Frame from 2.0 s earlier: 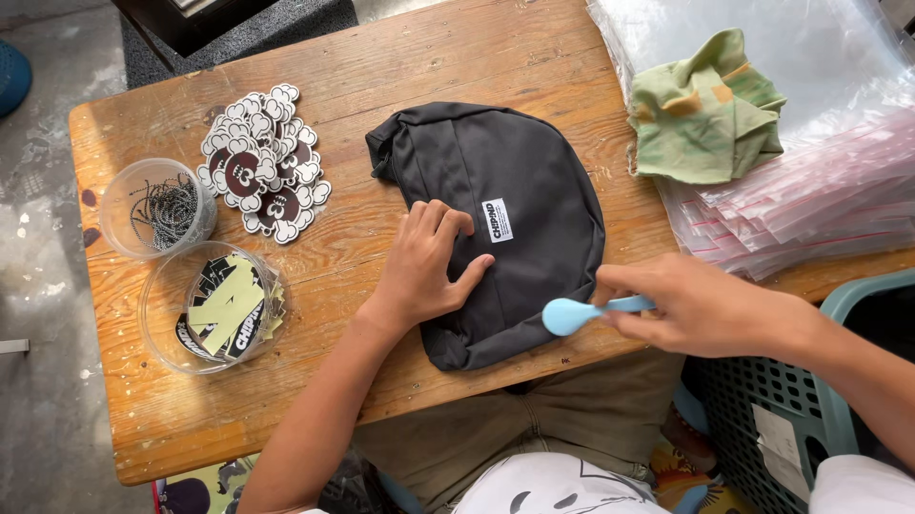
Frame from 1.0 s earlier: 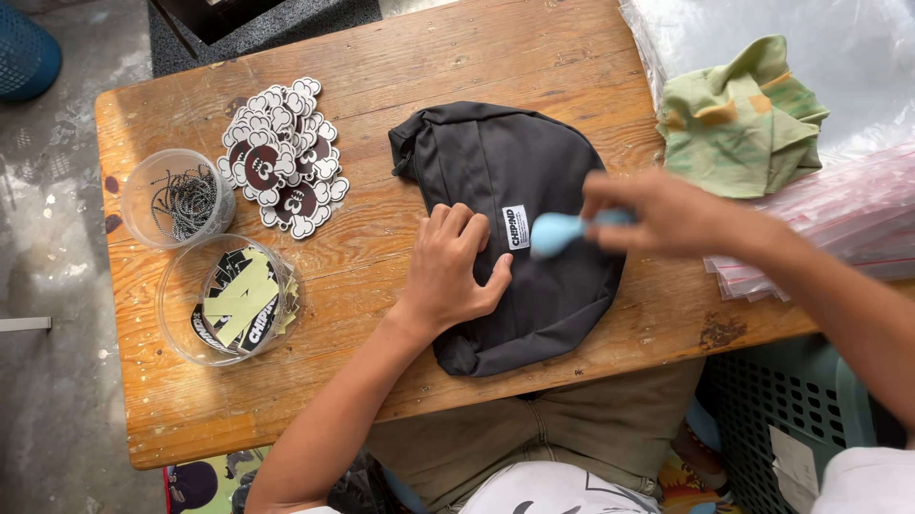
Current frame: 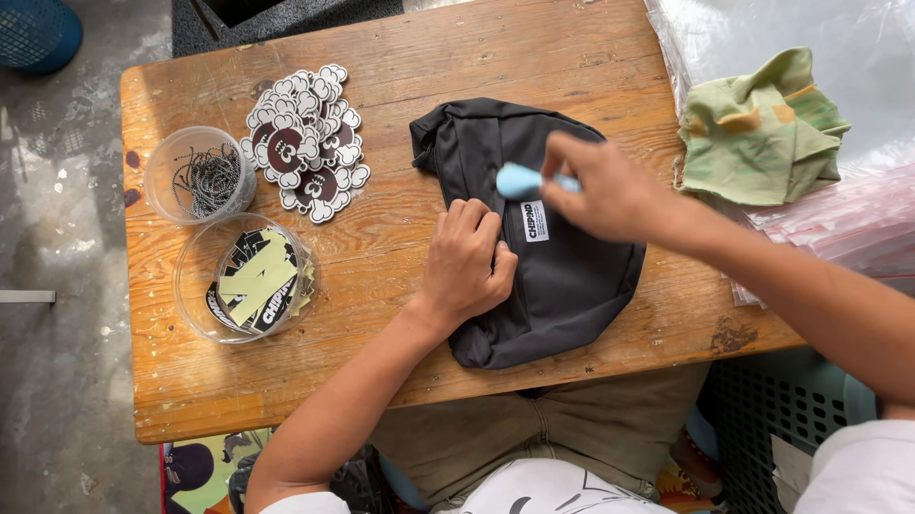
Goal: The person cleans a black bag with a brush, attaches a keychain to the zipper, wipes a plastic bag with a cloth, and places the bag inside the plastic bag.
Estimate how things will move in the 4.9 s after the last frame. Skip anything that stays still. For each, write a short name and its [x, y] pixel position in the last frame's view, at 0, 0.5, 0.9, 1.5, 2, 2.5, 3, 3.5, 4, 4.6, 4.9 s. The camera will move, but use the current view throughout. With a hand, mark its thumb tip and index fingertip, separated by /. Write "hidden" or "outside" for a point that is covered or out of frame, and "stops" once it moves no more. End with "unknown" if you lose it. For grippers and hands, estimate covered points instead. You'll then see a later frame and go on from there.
light blue brush: [539, 181] [582, 310] [550, 196] [533, 117] [604, 91] [493, 83] [492, 186] [511, 253] [524, 234] [503, 120] [589, 139]
left hand: [503, 247]/[495, 245] [502, 248]/[491, 251] [500, 250]/[489, 251] [499, 248]/[490, 245] [508, 249]/[493, 242] [511, 249]/[505, 221] [460, 204]/[433, 151] [460, 214]/[461, 164] [477, 218]/[461, 164] [476, 223]/[491, 171] [476, 229]/[494, 178]
right hand: [544, 191]/[545, 176] [599, 301]/[597, 303] [572, 206]/[560, 187] [538, 126]/[544, 112] [608, 103]/[624, 88] [502, 101]/[502, 78] [492, 200]/[500, 180] [527, 272]/[518, 248] [548, 238]/[536, 221] [510, 131]/[517, 117] [597, 150]/[605, 136]

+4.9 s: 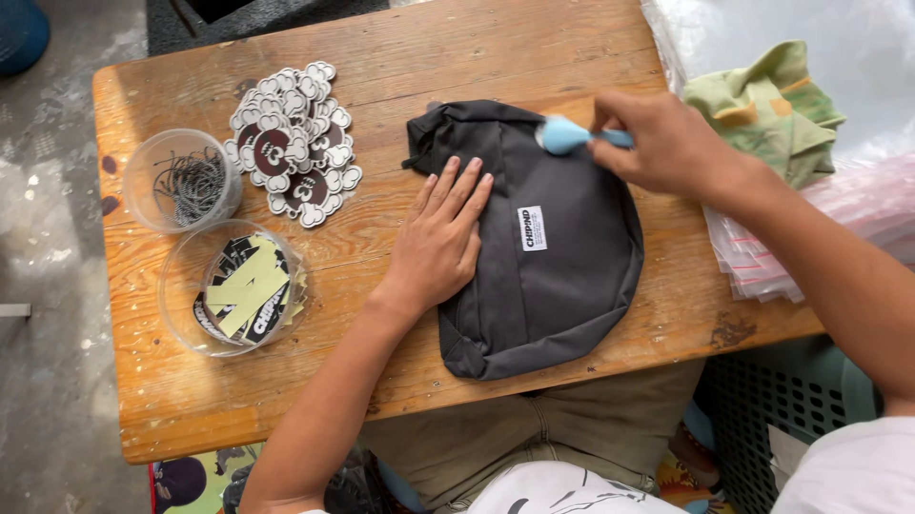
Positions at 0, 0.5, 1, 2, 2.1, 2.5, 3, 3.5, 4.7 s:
black bag: [532, 237] [533, 241] [529, 240] [535, 240] [533, 242] [536, 244] [540, 252] stops
light blue brush: [586, 136] [618, 353] [510, 349] [563, 306] [546, 317] [685, 243] [725, 206] [681, 208] [662, 243]
left hand: [473, 230]/[490, 177] [475, 226]/[497, 178] [476, 229]/[501, 183] [513, 372]/[514, 378] [506, 369]/[512, 383] [514, 378]/[521, 383] [626, 188]/[590, 199] [621, 187]/[599, 209] [613, 160]/[586, 197]
right hand: [594, 147]/[601, 133] [635, 357]/[622, 347] [524, 349]/[512, 338] [572, 315]/[577, 302] [555, 323]/[565, 316] [696, 258]/[724, 244] [729, 219]/[749, 213] [688, 218]/[694, 213] [672, 250]/[674, 245]

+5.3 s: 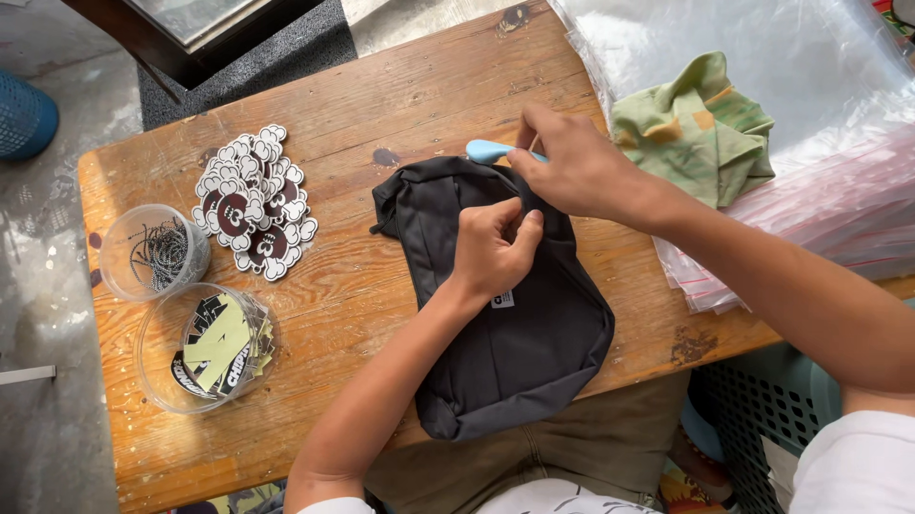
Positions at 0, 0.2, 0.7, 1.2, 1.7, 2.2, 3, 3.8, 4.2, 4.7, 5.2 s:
black bag: [503, 300] [501, 298] [498, 301] [505, 297] [502, 289] [478, 279] [484, 285] [475, 291] [477, 288] [483, 178] [478, 268]
light blue brush: [506, 151] [552, 185] [611, 247] [715, 347] [644, 347] [603, 411] [512, 228] [542, 265] [573, 347] [727, 100] [557, 160]
left hand: [531, 213]/[518, 246] [519, 205]/[515, 241] [526, 193]/[506, 229] [595, 243]/[553, 246] [591, 310]/[572, 323] [583, 319]/[563, 313] [432, 273]/[423, 244] [428, 272]/[433, 257] [431, 270]/[436, 269] [353, 328]/[404, 269] [426, 264]/[406, 275]
right hand: [511, 155]/[524, 150] [555, 185]/[574, 188] [621, 258]/[632, 260] [727, 363]/[739, 369] [653, 362]/[651, 349] [617, 428]/[624, 417] [520, 239]/[525, 224] [587, 268]/[565, 255] [576, 309]/[587, 311] [624, 136]/[689, 148] [549, 209]/[574, 184]

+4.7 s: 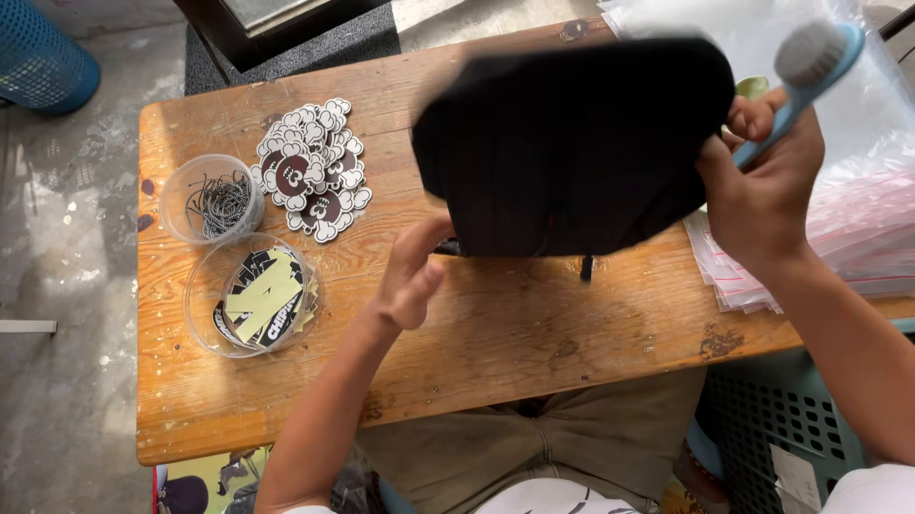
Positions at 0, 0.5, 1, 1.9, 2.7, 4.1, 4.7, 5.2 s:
black bag: [569, 146] [524, 248] [532, 253] stops
light blue brush: [795, 97] [609, 156] [631, 163] [635, 166] [633, 159] [630, 156] [612, 167] [574, 209]
left hand: [443, 263]/[481, 224] [478, 238]/[455, 248] [484, 249]/[457, 262] [485, 250]/[460, 263] [487, 253]/[461, 263] [489, 257]/[499, 210] [491, 258]/[505, 213] [492, 259]/[505, 215]
right hand: [692, 126]/[755, 138] [595, 201]/[622, 180] [615, 216]/[636, 200] [614, 200]/[641, 197] [610, 216]/[628, 191] [618, 194]/[639, 192] [612, 187]/[633, 188] [619, 198]/[603, 200]

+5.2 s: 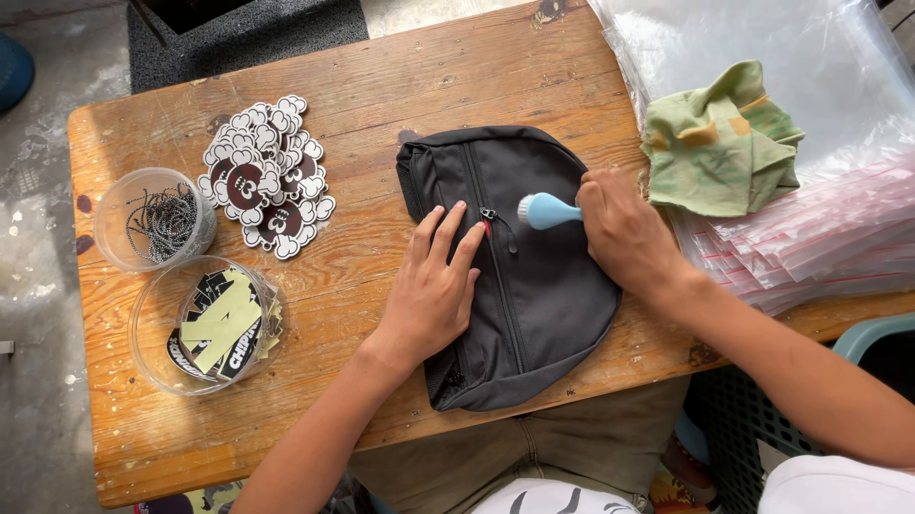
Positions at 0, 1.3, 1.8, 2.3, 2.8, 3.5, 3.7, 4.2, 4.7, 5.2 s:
light blue brush: [558, 213] [460, 211] [477, 299] [553, 366] [621, 282] [567, 174] [559, 105] [502, 158] [489, 200] [523, 316]
left hand: [470, 271]/[483, 224] [440, 253]/[428, 221] [432, 252]/[430, 224] [497, 298]/[469, 225] [498, 299]/[471, 224] [498, 300]/[472, 223] [497, 299]/[472, 224] [497, 301]/[471, 224] [449, 264]/[451, 217] [428, 248]/[436, 218]
right hand: [604, 200]/[588, 201] [484, 215]/[482, 204] [511, 324]/[504, 313] [572, 371]/[556, 366] [643, 299]/[622, 283] [581, 183]/[571, 169] [582, 124]/[580, 115] [520, 163]/[507, 146] [503, 212]/[492, 201] [533, 337]/[527, 310]

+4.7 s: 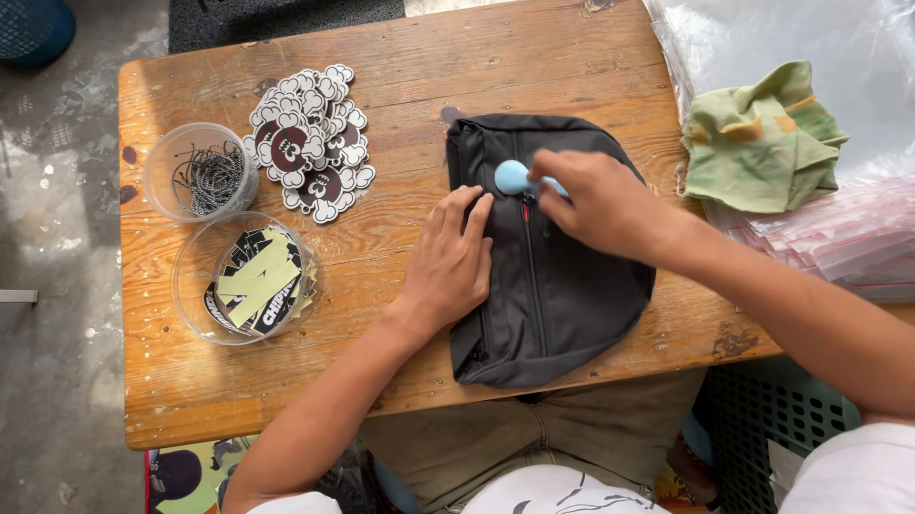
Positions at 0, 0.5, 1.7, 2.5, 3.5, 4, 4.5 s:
black bag: [548, 250] [551, 251] [535, 210] [529, 230] [521, 241] stops
light blue brush: [530, 180] [559, 293] [600, 118] [912, 112] hidden hidden hidden
left hand: [485, 240]/[492, 193] [468, 221]/[479, 192] [439, 233]/[444, 220] [535, 293]/[544, 271] [235, 271]/[181, 232] [271, 253]/[227, 204] [280, 256]/[223, 204]
right hand: [544, 192]/[533, 181] [569, 313]/[563, 288] [580, 183]/[600, 164] outside [298, 223]/[290, 207] [232, 141]/[244, 149] [154, 17]/[141, 30]

